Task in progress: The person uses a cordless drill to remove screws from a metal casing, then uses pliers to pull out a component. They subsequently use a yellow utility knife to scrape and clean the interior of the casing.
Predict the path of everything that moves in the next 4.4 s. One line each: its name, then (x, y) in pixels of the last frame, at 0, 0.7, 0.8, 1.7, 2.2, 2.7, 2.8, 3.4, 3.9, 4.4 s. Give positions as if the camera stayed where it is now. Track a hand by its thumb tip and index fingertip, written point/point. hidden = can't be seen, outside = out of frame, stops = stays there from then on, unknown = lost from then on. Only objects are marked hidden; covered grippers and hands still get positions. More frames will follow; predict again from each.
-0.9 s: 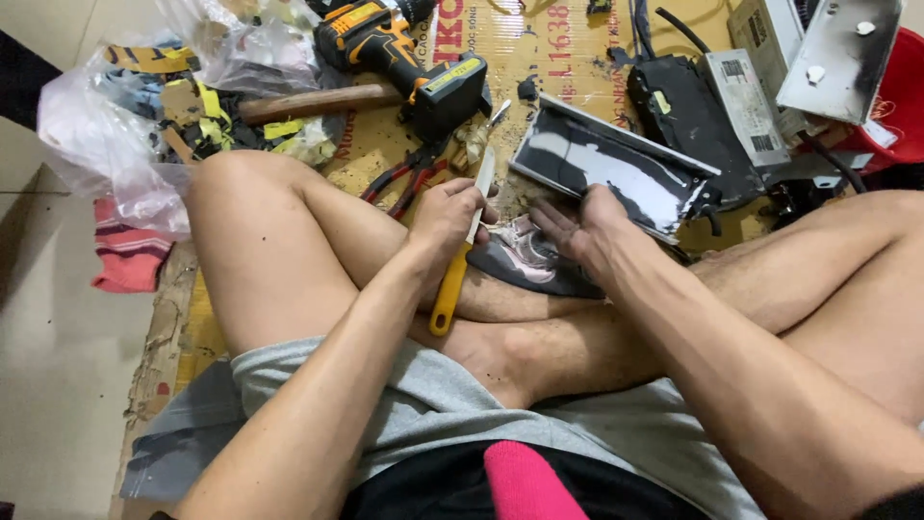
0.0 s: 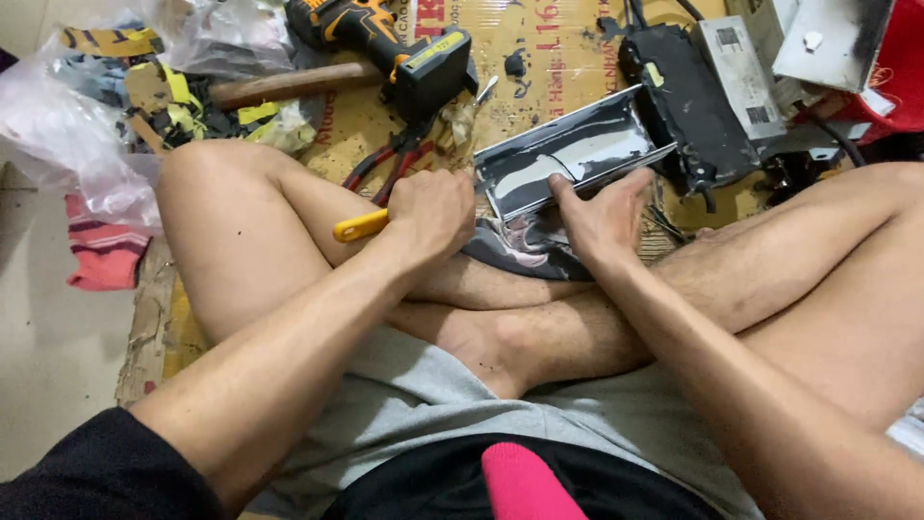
yellow utility knife: (372, 222) (356, 178) (359, 187) (376, 194) (365, 190) (365, 187) (370, 196) (386, 195) (381, 205) (380, 205)
left hand: (462, 193)/(457, 199) (470, 174)/(450, 185) (473, 186)/(455, 196) (480, 180)/(463, 189) (464, 170)/(451, 176) (466, 168)/(451, 176) (470, 174)/(459, 178) (476, 167)/(466, 180) (472, 176)/(466, 188) (476, 180)/(463, 191)
right hand: (553, 177)/(629, 166) (501, 214)/(548, 152) stops

